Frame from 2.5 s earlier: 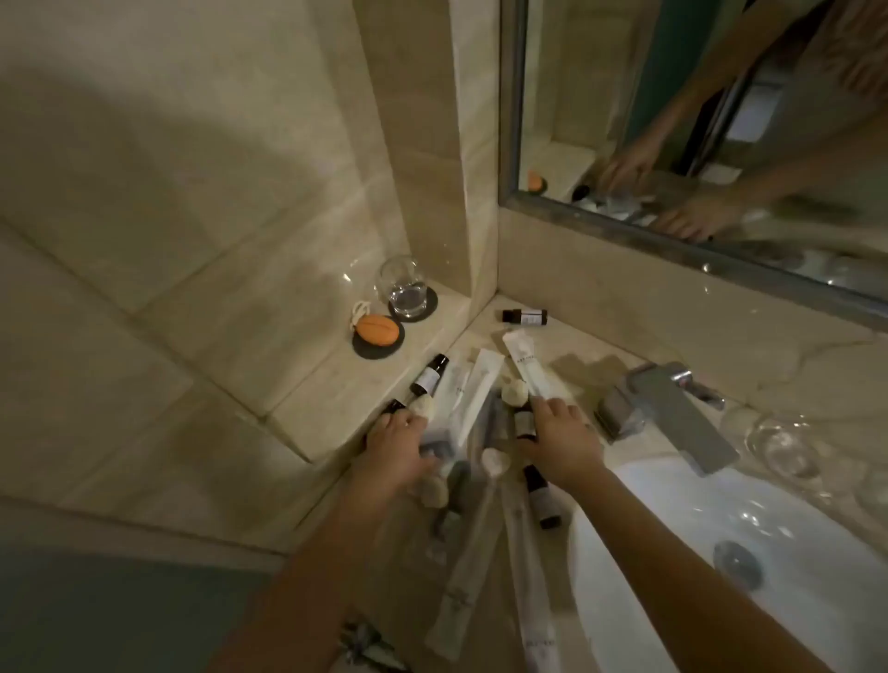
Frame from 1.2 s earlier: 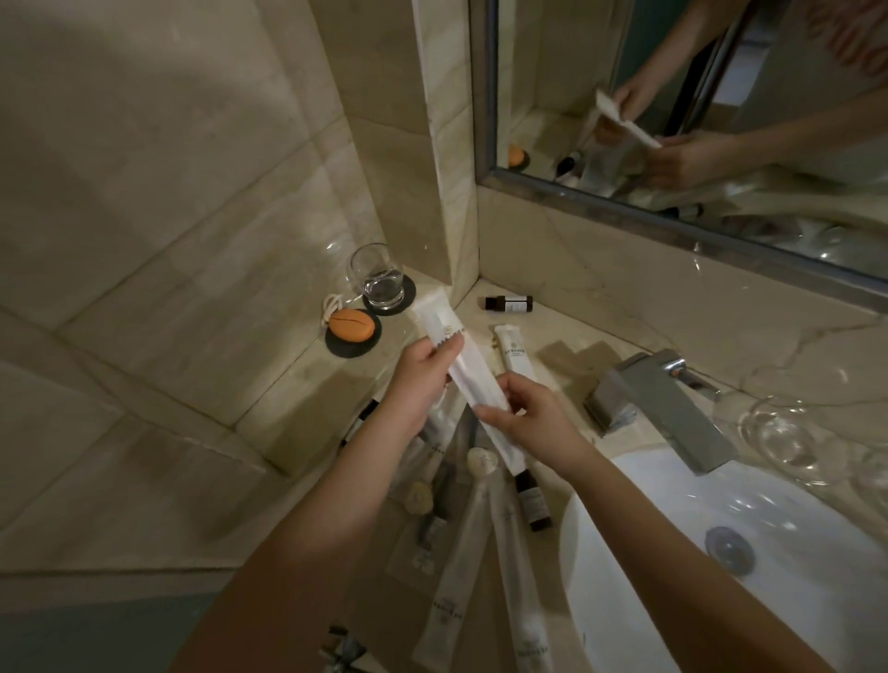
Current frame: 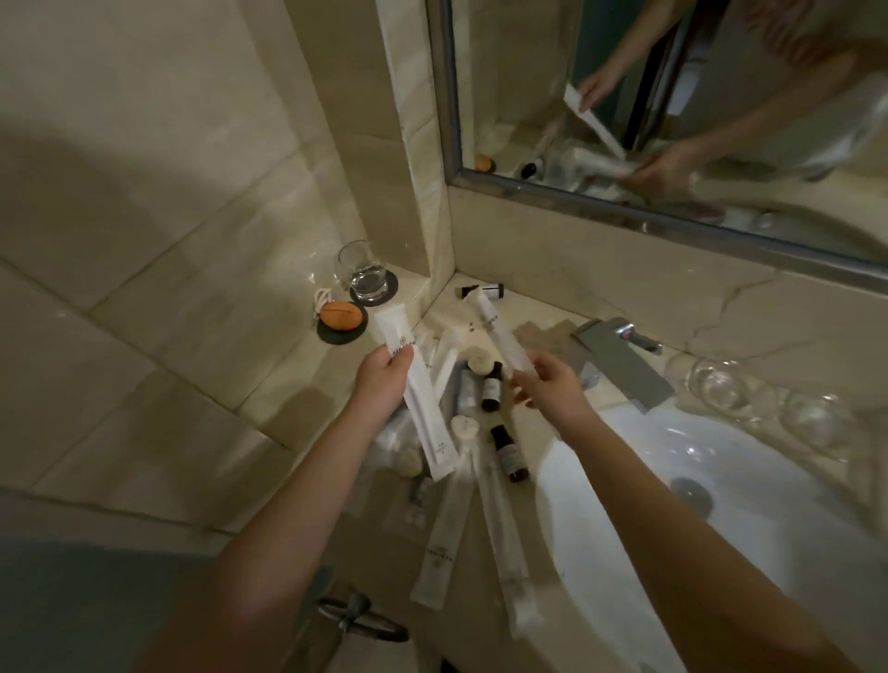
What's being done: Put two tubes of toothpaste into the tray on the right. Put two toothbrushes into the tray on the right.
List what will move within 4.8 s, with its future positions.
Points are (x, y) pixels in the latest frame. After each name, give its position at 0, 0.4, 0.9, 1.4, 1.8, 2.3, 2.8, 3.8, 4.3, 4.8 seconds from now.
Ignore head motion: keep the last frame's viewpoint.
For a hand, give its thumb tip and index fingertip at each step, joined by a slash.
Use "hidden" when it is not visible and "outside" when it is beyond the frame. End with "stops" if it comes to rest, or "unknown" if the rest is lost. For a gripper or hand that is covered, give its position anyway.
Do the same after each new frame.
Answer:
long white toiletry packet: (418, 394) (545, 456) (795, 562) outside outside outside outside outside outside outside
long white toiletry packet: (505, 344) (656, 504) outside outside outside outside stops
left hand: (411, 344)/(419, 354) (561, 412)/(565, 423) (871, 551)/(871, 562) outside outside outside outside outside outside outside
right hand: (517, 373)/(515, 368) (650, 510)/(643, 510) outside outside outside outside outside outside outside outside

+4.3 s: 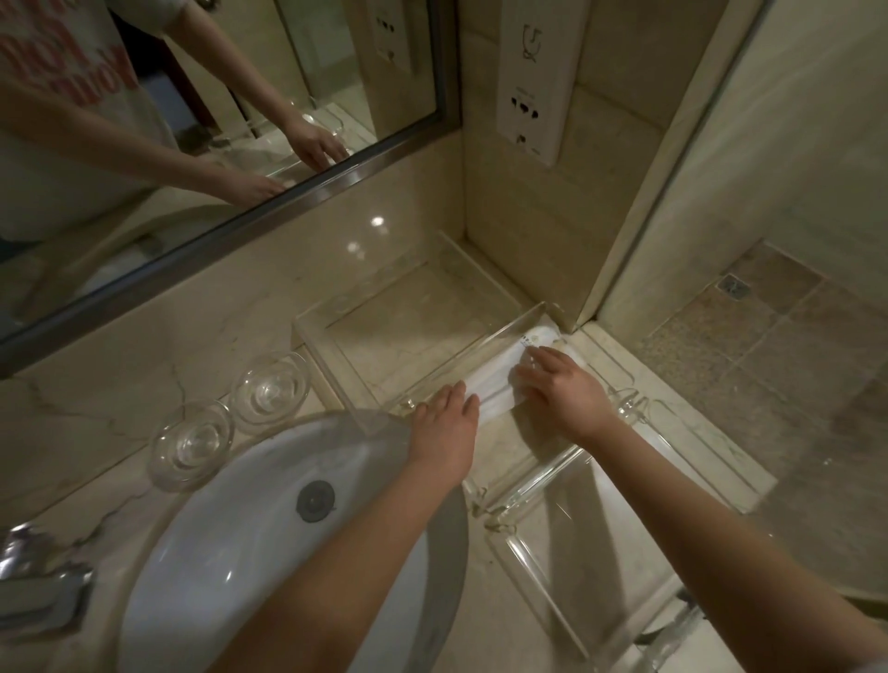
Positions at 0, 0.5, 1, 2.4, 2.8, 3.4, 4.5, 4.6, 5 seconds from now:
long white toothbrush packet: outside outside outside outside outside (297, 550) (426, 433) (430, 435) (424, 376)
long white toothbrush packet: outside outside outside outside outside (450, 454) (520, 410) stops
left hand: (463, 427)/(471, 388) (382, 459)/(376, 417) outside outside outside (315, 529)/(289, 549) (439, 432)/(420, 429) (445, 430)/(430, 424) (419, 401)/(418, 391)
right hand: (531, 396)/(518, 377) (440, 417)/(426, 382) outside outside outside (440, 451)/(446, 466) (469, 373)/(466, 339) (462, 385)/(466, 380) (492, 427)/(500, 433)

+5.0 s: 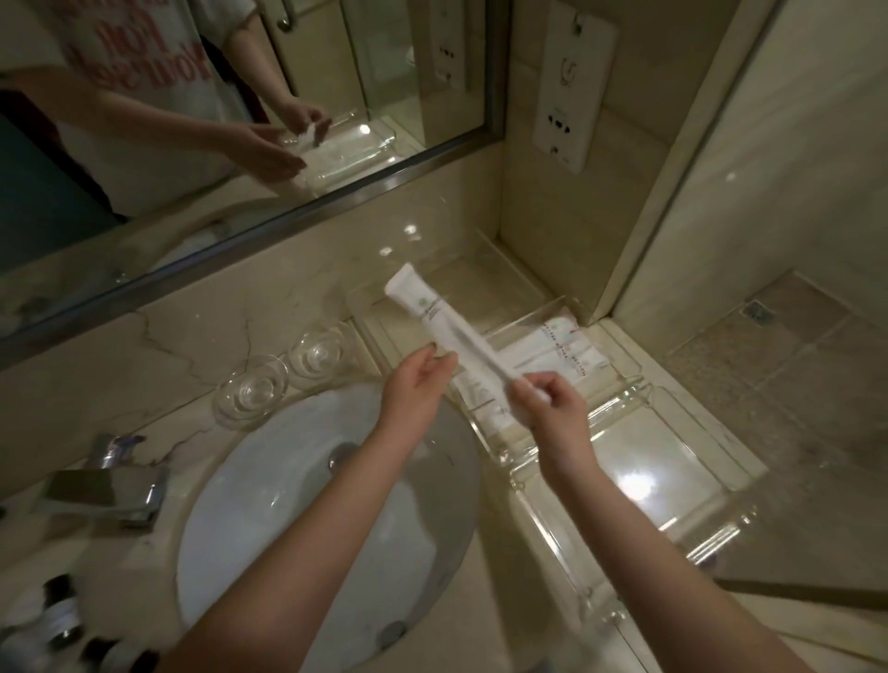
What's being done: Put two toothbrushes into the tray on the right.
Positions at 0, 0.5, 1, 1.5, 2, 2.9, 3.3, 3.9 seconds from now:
long white toothbrush packet: (458, 337) (505, 379) (567, 371) (551, 401) (542, 404) (550, 402) stops
left hand: (453, 356)/(451, 350) (519, 359)/(522, 365) (531, 412)/(522, 383) (520, 429)/(515, 420) (513, 423)/(513, 388) (501, 395)/(491, 360) (403, 425)/(391, 406) outside
right hand: (511, 384)/(518, 387) (577, 362)/(574, 349) (612, 335)/(618, 328) (606, 385)/(613, 365) (565, 387)/(557, 356) (554, 357)/(553, 320) (460, 414)/(457, 386) (149, 657)/(134, 626)

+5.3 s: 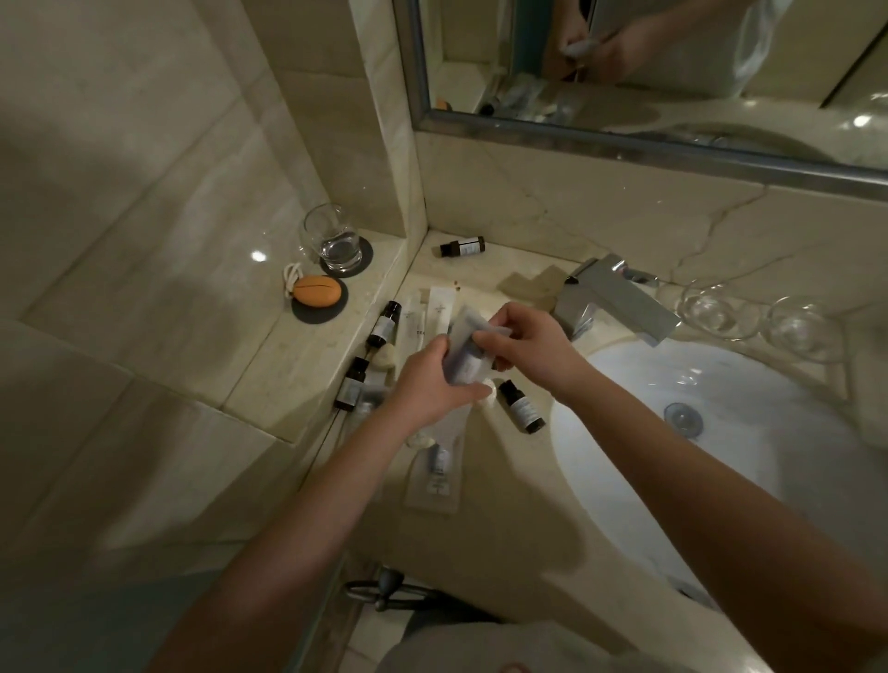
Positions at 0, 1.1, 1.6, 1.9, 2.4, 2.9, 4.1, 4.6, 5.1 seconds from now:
razor kit in translucent packet: (468, 354) (382, 392) (570, 399) (746, 400) outside outside outside outside outside
razor kit in translucent packet: (438, 465) (463, 464) (670, 424) outside outside outside outside outside outside
left hand: (493, 385)/(462, 350) (403, 404)/(384, 379) (582, 383)/(572, 358) (761, 390)/(745, 384) outside outside outside outside outside
right hand: (473, 333)/(490, 341) (458, 439)/(461, 459) (657, 392)/(646, 400) (863, 423)/(854, 426) outside outside outside outside outside

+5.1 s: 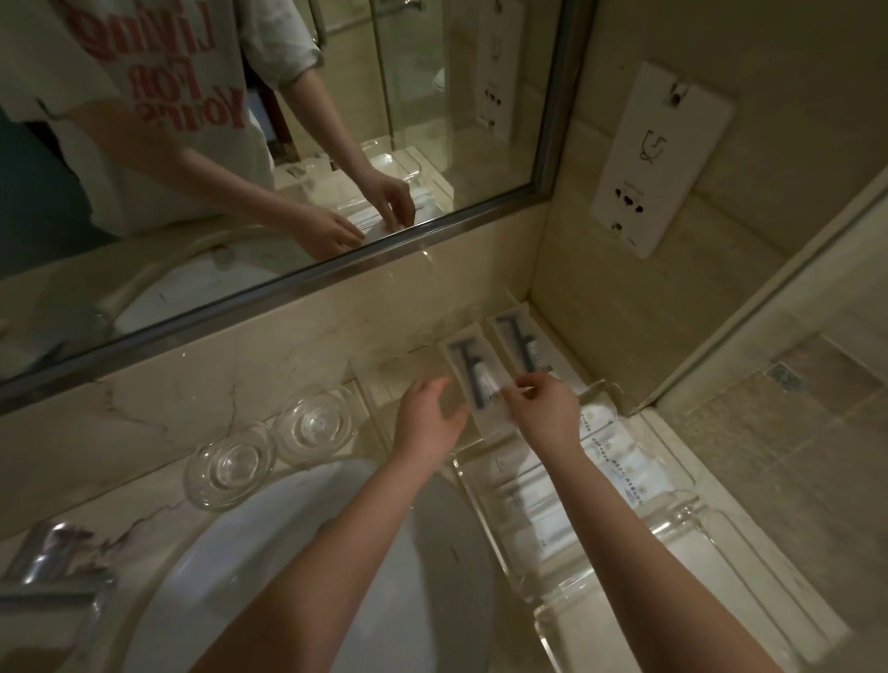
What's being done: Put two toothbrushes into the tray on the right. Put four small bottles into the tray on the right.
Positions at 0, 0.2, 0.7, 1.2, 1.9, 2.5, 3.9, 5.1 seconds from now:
razor kit in translucent packet: (480, 380) (479, 376) (486, 359) stops
razor kit in translucent packet: outside outside outside outside outside outside outside (352, 486)
razor kit in translucent packet: outside outside outside outside outside outside outside (436, 392)
left hand: (465, 402)/(448, 376) (497, 417)/(478, 364) (523, 403)/(503, 358) (472, 418)/(448, 369) outside outside outside (350, 458)/(352, 454)
right hand: (508, 385)/(513, 386) (541, 366)/(543, 352) (537, 363)/(529, 336) (505, 387)/(508, 356) outside outside outside (453, 407)/(464, 384)

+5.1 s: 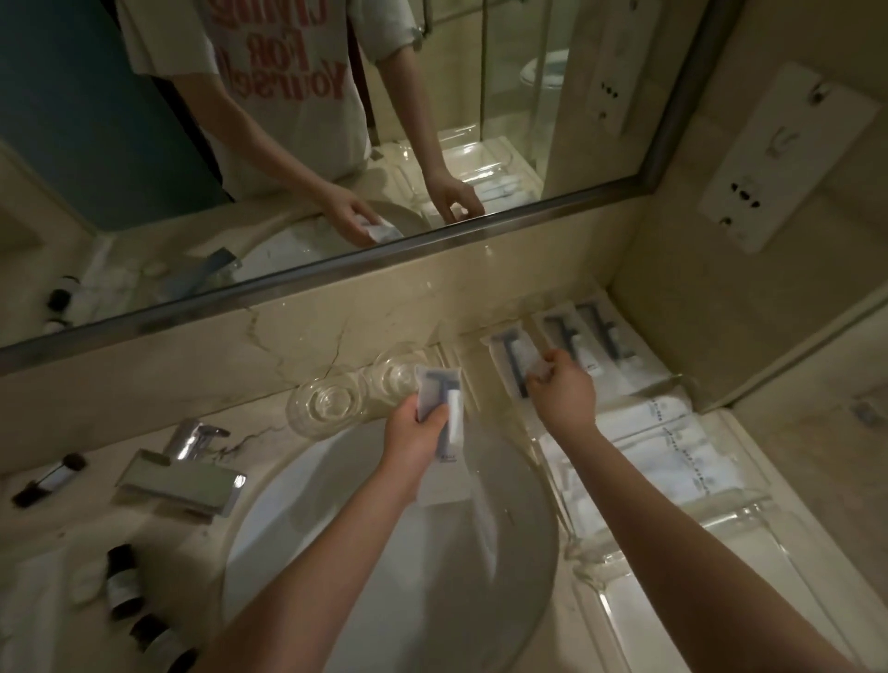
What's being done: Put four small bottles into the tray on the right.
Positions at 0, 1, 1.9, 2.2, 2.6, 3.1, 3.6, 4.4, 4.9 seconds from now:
razor kit in translucent packet: (441, 430) (483, 374) (496, 367) stops
razor kit in translucent packet: (516, 364) (529, 356) stops
small dark bottle with white label: (164, 645) (164, 645) (164, 645) (164, 645) (164, 645) (164, 645) (164, 645) (177, 587) (190, 570)
left hand: (442, 406)/(444, 402) (484, 360)/(472, 363) (510, 391)/(494, 361) (493, 405)/(488, 368) (485, 399)/(479, 367) (349, 541)/(346, 496) outside (80, 597)/(79, 602) (109, 589)/(108, 601)
right hand: (534, 377)/(545, 359) (563, 379)/(558, 352) (551, 358)/(561, 330) (524, 358)/(540, 339) (563, 358)/(573, 335) (440, 514)/(445, 471) outside/(173, 639) (143, 613)/(157, 576) (157, 591)/(160, 558)

